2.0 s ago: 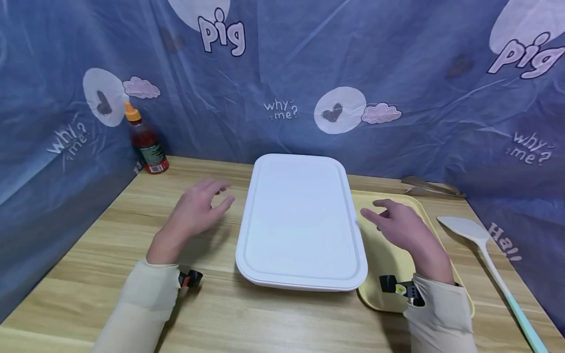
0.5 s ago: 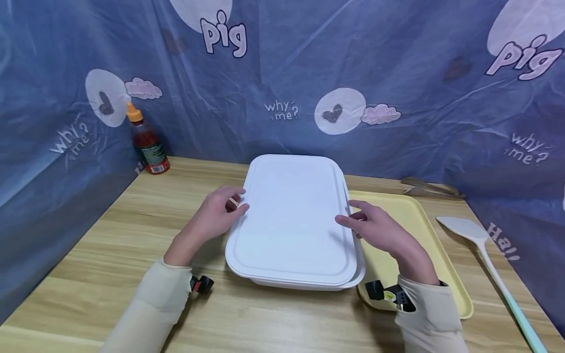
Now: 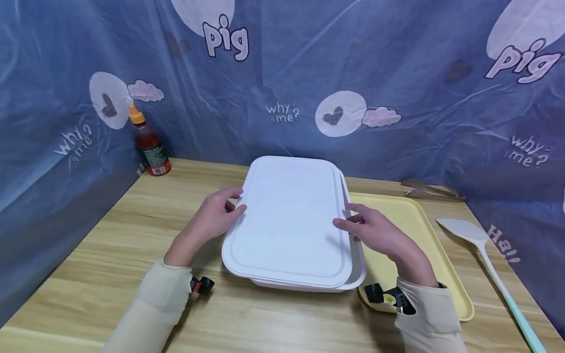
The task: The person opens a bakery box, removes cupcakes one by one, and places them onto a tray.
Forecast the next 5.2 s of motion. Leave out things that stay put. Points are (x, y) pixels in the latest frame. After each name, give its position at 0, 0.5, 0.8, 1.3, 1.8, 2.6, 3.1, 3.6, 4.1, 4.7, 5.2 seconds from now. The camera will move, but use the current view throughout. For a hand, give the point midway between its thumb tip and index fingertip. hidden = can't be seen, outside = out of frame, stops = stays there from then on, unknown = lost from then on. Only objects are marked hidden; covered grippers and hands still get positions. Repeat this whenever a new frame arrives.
white plastic box lid: (290, 218) (287, 218) (280, 218) (262, 218) (220, 216) (178, 229) (171, 236) (176, 239) (185, 235) (191, 228) (191, 228)
left hand: (248, 199) (246, 200) (243, 199) (224, 198) (176, 208) (133, 221) (131, 224) (142, 225) (153, 229) (177, 223) (236, 224)
right hand: (346, 215) (341, 233) (328, 235) (309, 231) (269, 225) (218, 239) (199, 248) (199, 252) (202, 250) (190, 233) (227, 188)

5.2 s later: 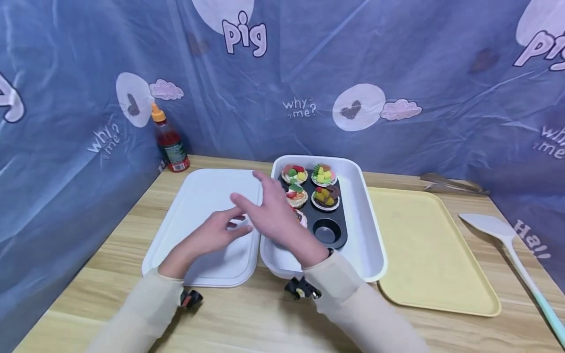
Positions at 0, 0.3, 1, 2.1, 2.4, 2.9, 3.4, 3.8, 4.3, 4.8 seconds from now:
left hand: (256, 218) (273, 206) stops
right hand: (248, 183) (275, 165) (295, 156) (300, 166) stops

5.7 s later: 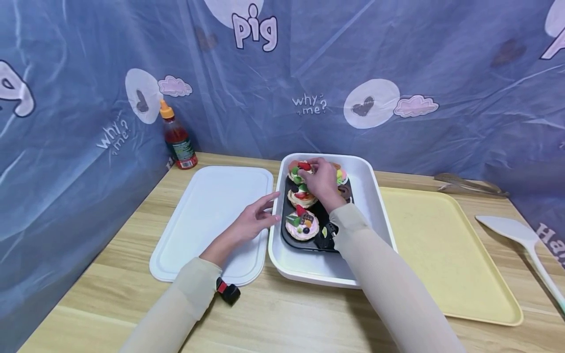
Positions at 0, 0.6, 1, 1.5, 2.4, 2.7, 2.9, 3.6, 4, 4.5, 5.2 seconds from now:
cupcake with strawberry and green leaf: (301, 173) (301, 172) (300, 173) (301, 173) (301, 173) (302, 173) (302, 170) (323, 156) (346, 156) (361, 160) (378, 157)
right hand: (309, 166) (311, 166) (308, 169) (305, 168) (305, 170) (306, 169) (307, 165) (332, 151) (355, 152) (373, 156) (393, 153)

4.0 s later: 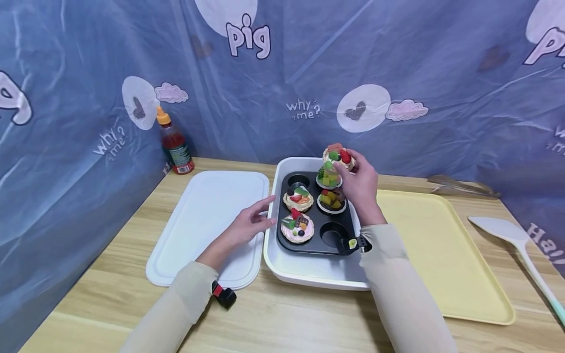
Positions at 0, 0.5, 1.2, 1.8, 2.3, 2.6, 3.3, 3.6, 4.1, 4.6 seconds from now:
cupcake with strawberry and green leaf: (338, 159) (352, 163) (369, 160) (398, 173) (399, 189) (398, 193) (394, 197) stops
right hand: (348, 155) (365, 159) (384, 156) (414, 170) (413, 185) (413, 190) (410, 193) (410, 193) (423, 185) (391, 163)

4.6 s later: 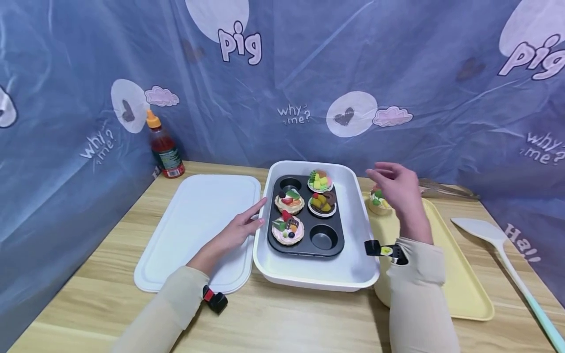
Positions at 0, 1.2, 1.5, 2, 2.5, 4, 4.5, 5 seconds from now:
right hand: (378, 166) (325, 164) (328, 167) (326, 173) (323, 177) stops

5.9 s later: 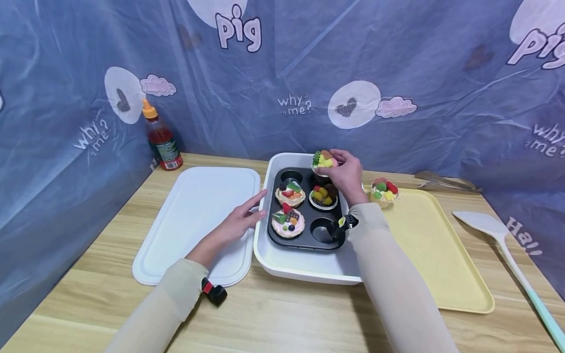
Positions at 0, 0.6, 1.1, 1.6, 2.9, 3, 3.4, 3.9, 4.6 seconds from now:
cupcake with yellow and green fruit: (325, 163) (329, 165) (333, 165) (335, 168) (407, 171) (414, 172) (434, 178) (427, 189) (427, 194)
right hand: (330, 160) (336, 162) (340, 162) (343, 165) (418, 166) (426, 167) (444, 173) (437, 184) (435, 191)

